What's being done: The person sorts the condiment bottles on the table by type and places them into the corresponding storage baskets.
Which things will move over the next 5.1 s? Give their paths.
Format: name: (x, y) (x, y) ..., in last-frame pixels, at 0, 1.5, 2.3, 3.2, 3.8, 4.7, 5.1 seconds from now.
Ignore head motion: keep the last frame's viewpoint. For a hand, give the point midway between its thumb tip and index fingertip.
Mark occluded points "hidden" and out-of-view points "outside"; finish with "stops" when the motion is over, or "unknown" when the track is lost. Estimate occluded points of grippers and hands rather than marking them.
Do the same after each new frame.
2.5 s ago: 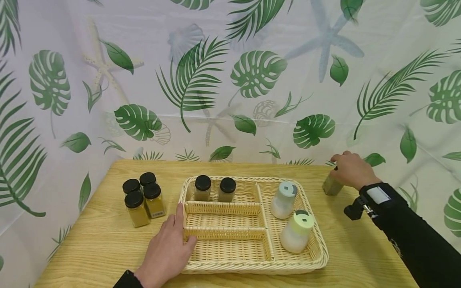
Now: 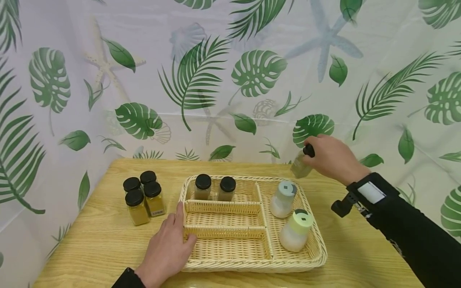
black-lidded jar of brown spice: (303, 162) (251, 175) (248, 190) stops
right hand: (305, 151) (259, 165) (252, 179) (253, 186) (258, 176) (304, 175) (303, 187)

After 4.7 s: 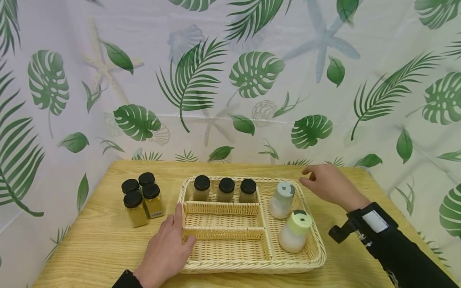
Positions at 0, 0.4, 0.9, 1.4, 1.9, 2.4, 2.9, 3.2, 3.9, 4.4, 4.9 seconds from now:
black-lidded jar of yellow spice: (153, 201) (153, 201) (153, 201) (153, 201) (153, 201) (153, 201) (156, 196) (158, 198) (159, 203) (162, 193) (188, 192)
left hand: (198, 210) (198, 210) (196, 210) (197, 209) (191, 203) (170, 185) (168, 185) (169, 186) (172, 188) (174, 180) (199, 179)
right hand: (302, 176) (301, 188) stops

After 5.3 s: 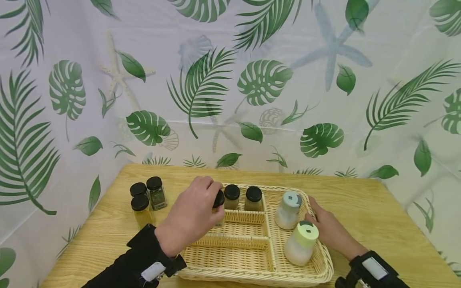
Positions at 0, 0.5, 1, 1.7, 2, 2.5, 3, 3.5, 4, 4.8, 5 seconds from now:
black-lidded jar of yellow spice: (218, 206) (236, 212) (249, 219) (258, 224) (260, 224) (259, 222) (253, 221) stops
black-lidded jar of yellow spice: (143, 213) (143, 213) (143, 213) (143, 213) (143, 213) (143, 213) (143, 213) hidden hidden (150, 217) (150, 218)
left hand: (228, 194) (245, 198) (256, 204) (263, 209) (265, 209) (263, 209) (215, 181) (171, 193) (164, 197) stops

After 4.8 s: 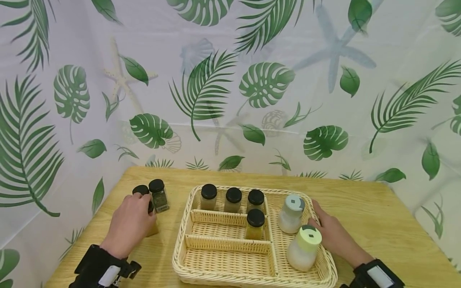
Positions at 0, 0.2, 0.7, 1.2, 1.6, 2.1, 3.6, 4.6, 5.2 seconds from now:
black-lidded jar of yellow spice: (151, 219) (151, 219) (161, 207) (180, 204) (196, 211) (209, 221) stops
left hand: (165, 201) (166, 201) (173, 192) (193, 190) (209, 196) (219, 207) (222, 206) (180, 179) (174, 182)

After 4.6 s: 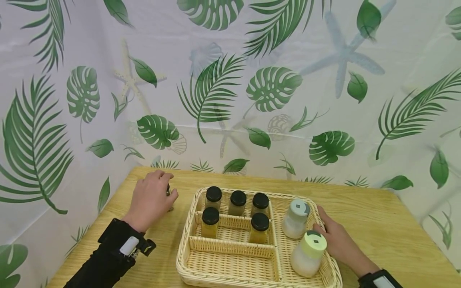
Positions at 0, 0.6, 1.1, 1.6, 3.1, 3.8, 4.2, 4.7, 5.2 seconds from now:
black-lidded jar of green herbs: (169, 194) (166, 196) (166, 197) (167, 197) (191, 203) (223, 220) (240, 235) (257, 255) (264, 264)
left hand: (185, 180) (179, 183) (178, 183) (180, 183) (202, 189) (233, 205) (249, 219) (263, 241) (269, 249)

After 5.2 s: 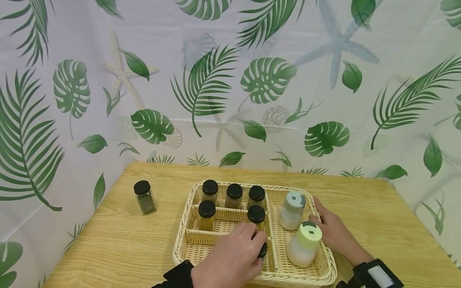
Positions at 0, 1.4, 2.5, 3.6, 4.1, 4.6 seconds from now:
left hand: (265, 241) (236, 206) (168, 177) (162, 181) (164, 179) (168, 178)

